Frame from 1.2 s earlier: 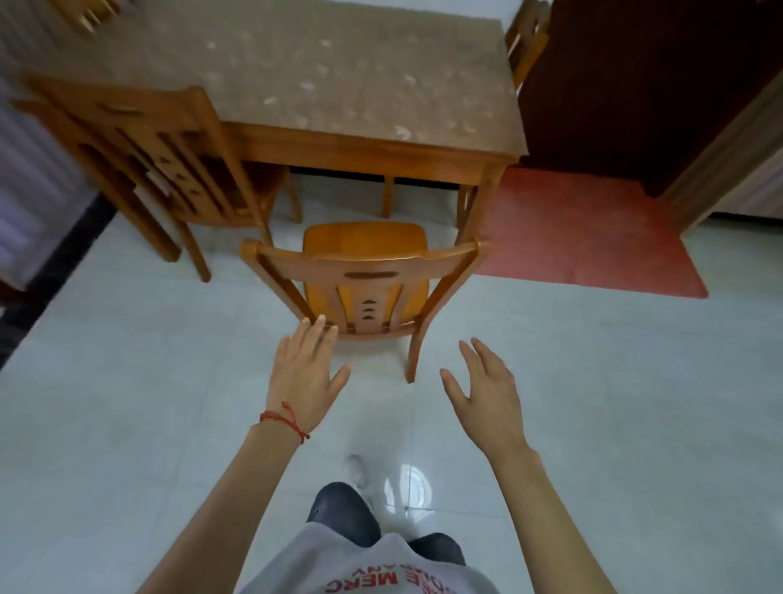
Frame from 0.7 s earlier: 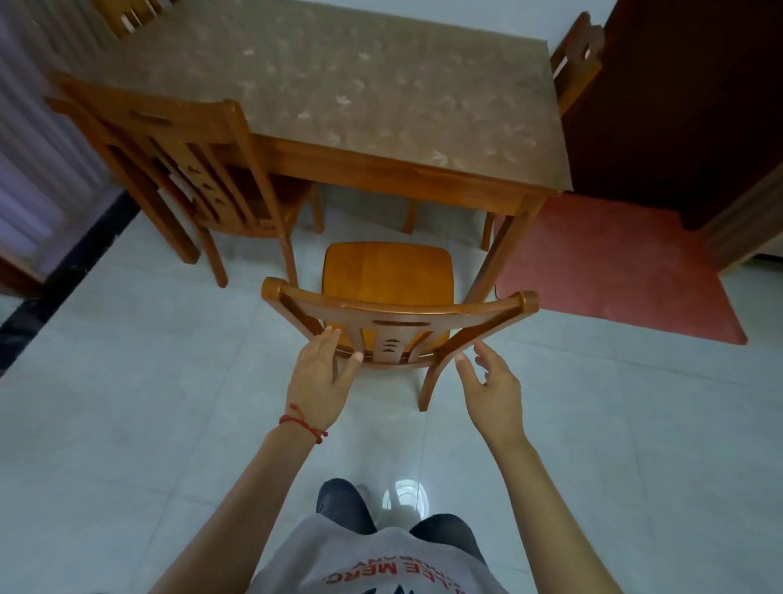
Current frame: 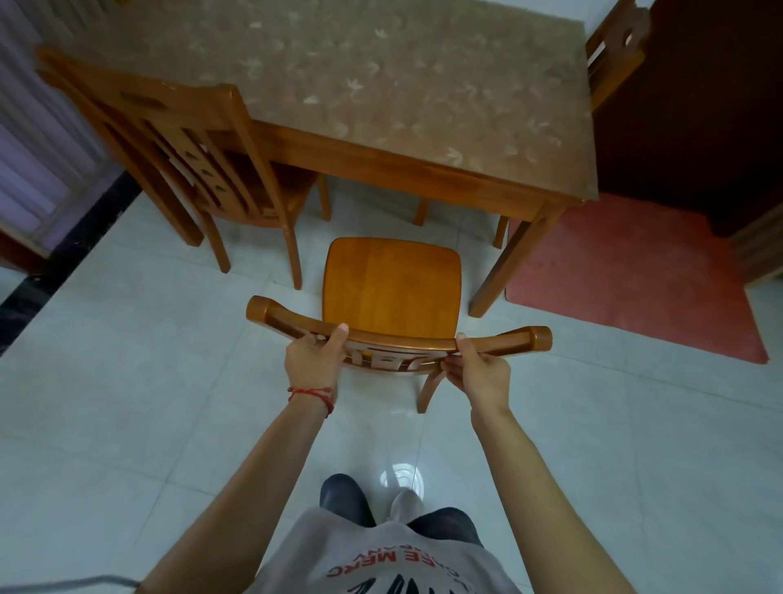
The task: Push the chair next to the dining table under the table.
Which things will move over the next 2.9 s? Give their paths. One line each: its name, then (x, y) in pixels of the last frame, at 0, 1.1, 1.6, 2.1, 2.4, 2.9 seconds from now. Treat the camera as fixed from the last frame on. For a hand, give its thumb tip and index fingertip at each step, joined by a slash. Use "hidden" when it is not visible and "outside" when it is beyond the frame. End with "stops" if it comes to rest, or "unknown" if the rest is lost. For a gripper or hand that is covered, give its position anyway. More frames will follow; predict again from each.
wooden dining chair: (393, 326) (387, 262) (394, 231) (394, 192) (394, 184) (394, 184)
left hand: (342, 321)/(345, 344) (338, 225)/(337, 242) (350, 184)/(349, 199) (357, 135)/(357, 142) (358, 124)/(358, 129) (357, 122)/(358, 126)
right hand: (460, 334)/(449, 347) (440, 243)/(432, 257) (443, 200)/(435, 206) (437, 153)/(429, 161) (434, 142)/(428, 149) (436, 143)/(428, 149)

